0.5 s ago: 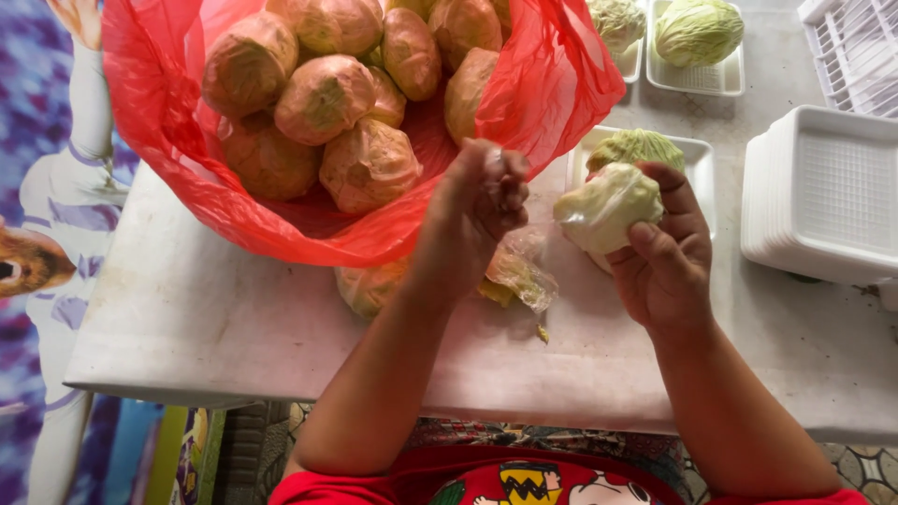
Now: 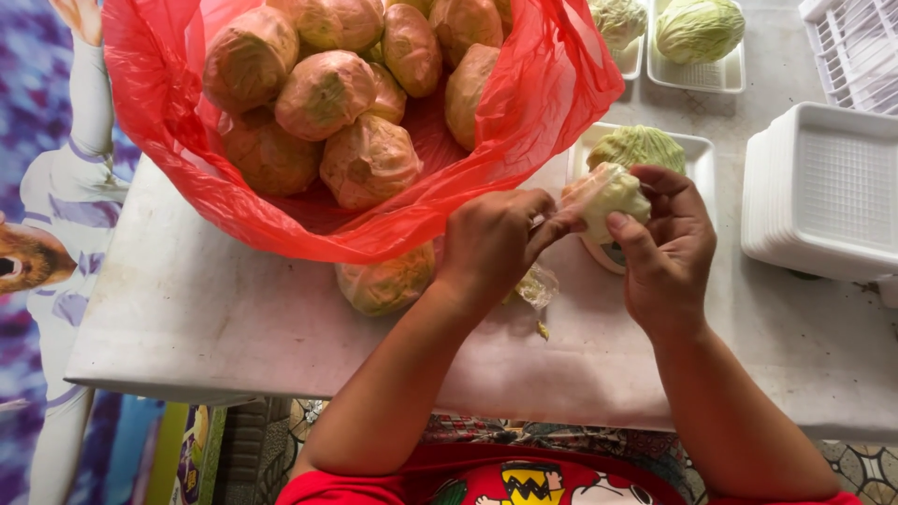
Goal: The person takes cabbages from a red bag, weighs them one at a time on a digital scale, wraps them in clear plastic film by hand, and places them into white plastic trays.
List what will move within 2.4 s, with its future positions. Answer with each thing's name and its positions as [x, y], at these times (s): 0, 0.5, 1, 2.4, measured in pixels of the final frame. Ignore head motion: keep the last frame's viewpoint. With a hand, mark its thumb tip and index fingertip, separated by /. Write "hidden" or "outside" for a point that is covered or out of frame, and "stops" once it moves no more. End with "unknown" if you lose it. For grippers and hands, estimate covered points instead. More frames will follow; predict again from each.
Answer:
small pale green cabbage: [612, 202] [639, 200] [769, 163] [711, 207]
clear plastic film: [581, 199] [572, 195] [552, 223] [562, 223]
left hand: [576, 223]/[548, 216] [529, 191]/[525, 201] [495, 207]/[500, 201] [534, 247]/[570, 243]
right hand: [622, 212]/[641, 174] [667, 210]/[670, 162] [809, 175]/[817, 115] [897, 171]/[855, 193]

